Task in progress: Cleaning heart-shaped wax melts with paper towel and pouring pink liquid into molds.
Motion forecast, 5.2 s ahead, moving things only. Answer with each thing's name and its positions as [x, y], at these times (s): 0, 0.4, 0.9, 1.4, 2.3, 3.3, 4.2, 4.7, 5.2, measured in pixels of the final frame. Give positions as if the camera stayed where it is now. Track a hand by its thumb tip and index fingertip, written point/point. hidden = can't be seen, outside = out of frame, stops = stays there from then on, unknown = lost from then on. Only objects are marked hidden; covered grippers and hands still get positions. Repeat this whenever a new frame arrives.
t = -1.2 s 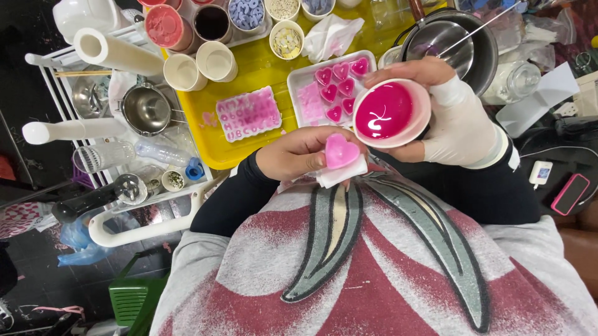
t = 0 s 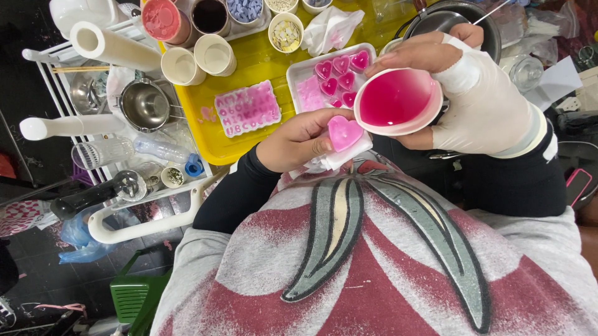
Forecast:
paper cup of pink wax: [398, 102] [401, 101] [400, 94] [398, 93] [396, 92] [396, 93] [373, 67] [274, 62] [249, 50]
pink heart-shaped mold: [344, 133] [341, 126] [340, 114] [340, 113] [341, 116] [340, 117] [316, 124] [277, 139] [254, 139]
folded white paper towel: [343, 154] [345, 146] [346, 137] [346, 137] [347, 139] [347, 140] [326, 140] [291, 150] [270, 148]
left hand: [338, 143]/[361, 116] [335, 139]/[356, 109] [338, 128]/[353, 90] [338, 128]/[353, 88] [338, 129]/[354, 91] [338, 130]/[354, 94] [315, 139]/[329, 102] [277, 153]/[287, 117] [253, 152]/[262, 117]
right hand: [394, 137]/[393, 63] [399, 139]/[392, 66] [391, 134]/[394, 57] [386, 129]/[393, 56] [387, 127]/[389, 55] [387, 127]/[389, 57] [356, 98]/[385, 29] [274, 84]/[269, 38] [261, 65]/[241, 31]

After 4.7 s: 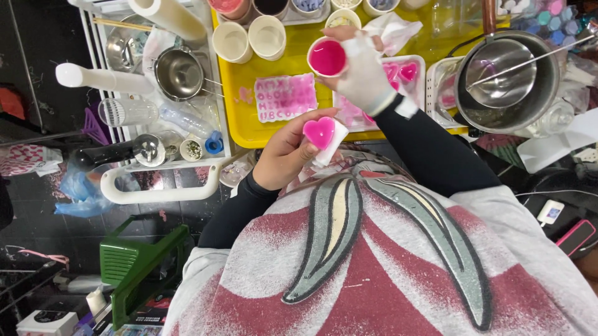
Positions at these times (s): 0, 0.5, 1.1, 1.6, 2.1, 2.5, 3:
paper cup of pink wax: [328, 57] [298, 42] [302, 34] stops
pink heart-shaped mold: [319, 133] [295, 128] [314, 116] [352, 115] [367, 124] [373, 119] [378, 113]
folded white paper towel: [331, 146] [308, 139] [326, 129] [357, 134] [360, 143] [349, 138] [337, 101]
left hand: [318, 145]/[331, 113] [294, 140]/[306, 108] [312, 129]/[326, 98] [350, 127]/[363, 98] [357, 138]/[372, 108] [350, 127]/[364, 94] [339, 104]/[336, 86]
right hand: [318, 79]/[325, 34] [302, 59]/[292, 21] [338, 57]/[332, 19] [366, 143]/[387, 87] [361, 153]/[379, 103] [366, 149]/[383, 100] [368, 143]/[388, 98]

